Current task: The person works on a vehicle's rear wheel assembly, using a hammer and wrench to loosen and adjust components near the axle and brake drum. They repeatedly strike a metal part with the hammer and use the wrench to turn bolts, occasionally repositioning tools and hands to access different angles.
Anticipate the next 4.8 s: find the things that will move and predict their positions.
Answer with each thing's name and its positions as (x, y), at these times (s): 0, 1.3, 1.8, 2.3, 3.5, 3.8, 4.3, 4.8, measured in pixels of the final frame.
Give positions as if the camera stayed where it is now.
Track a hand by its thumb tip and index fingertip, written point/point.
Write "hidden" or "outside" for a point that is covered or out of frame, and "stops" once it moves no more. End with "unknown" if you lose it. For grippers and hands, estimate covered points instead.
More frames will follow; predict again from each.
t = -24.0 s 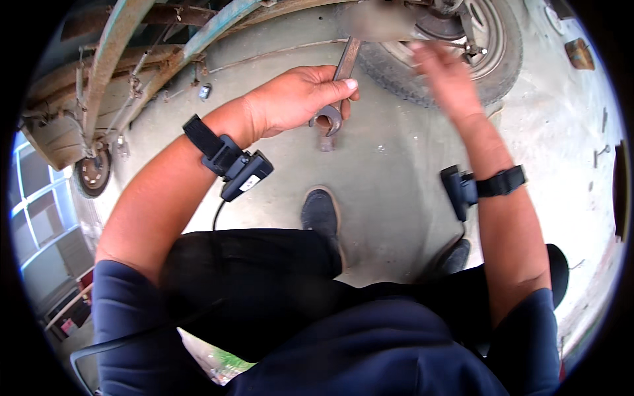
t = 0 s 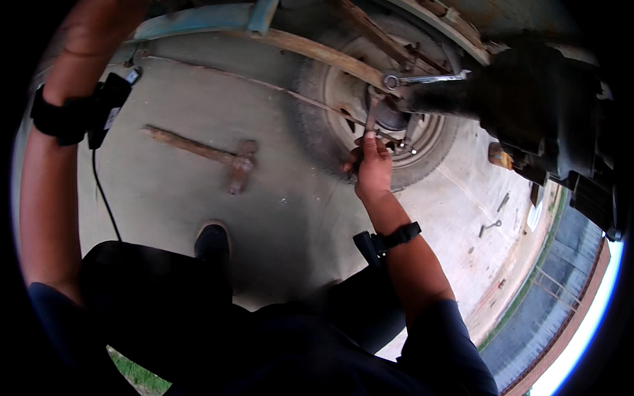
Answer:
rusty open-end wrench: (371, 124) (350, 114) (330, 101) (337, 106) (340, 110) (347, 110) stops
right hand: (369, 131)/(356, 142) (349, 117)/(329, 131) (336, 98)/(312, 100) (338, 101)/(317, 101) (326, 113)/(314, 114) (331, 113)/(321, 117) stops

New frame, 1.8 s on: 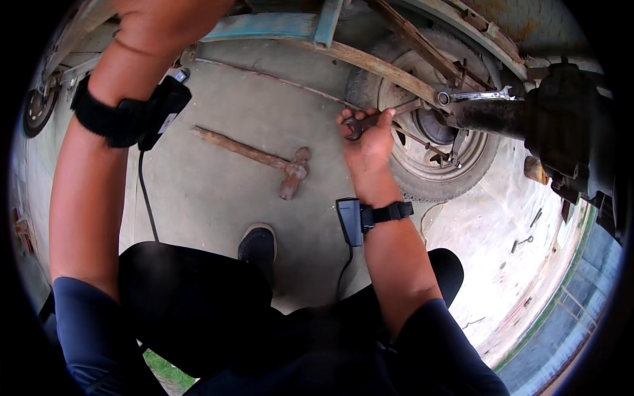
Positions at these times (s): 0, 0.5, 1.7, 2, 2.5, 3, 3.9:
rusty open-end wrench: (386, 115) (392, 120) (395, 125) (402, 125) stops
right hand: (393, 113)/(369, 113) (393, 116)/(374, 114) (381, 126)/(370, 127) (386, 127)/(377, 130) (389, 129)/(376, 132) (385, 130)/(376, 130) (381, 132)/(374, 133)

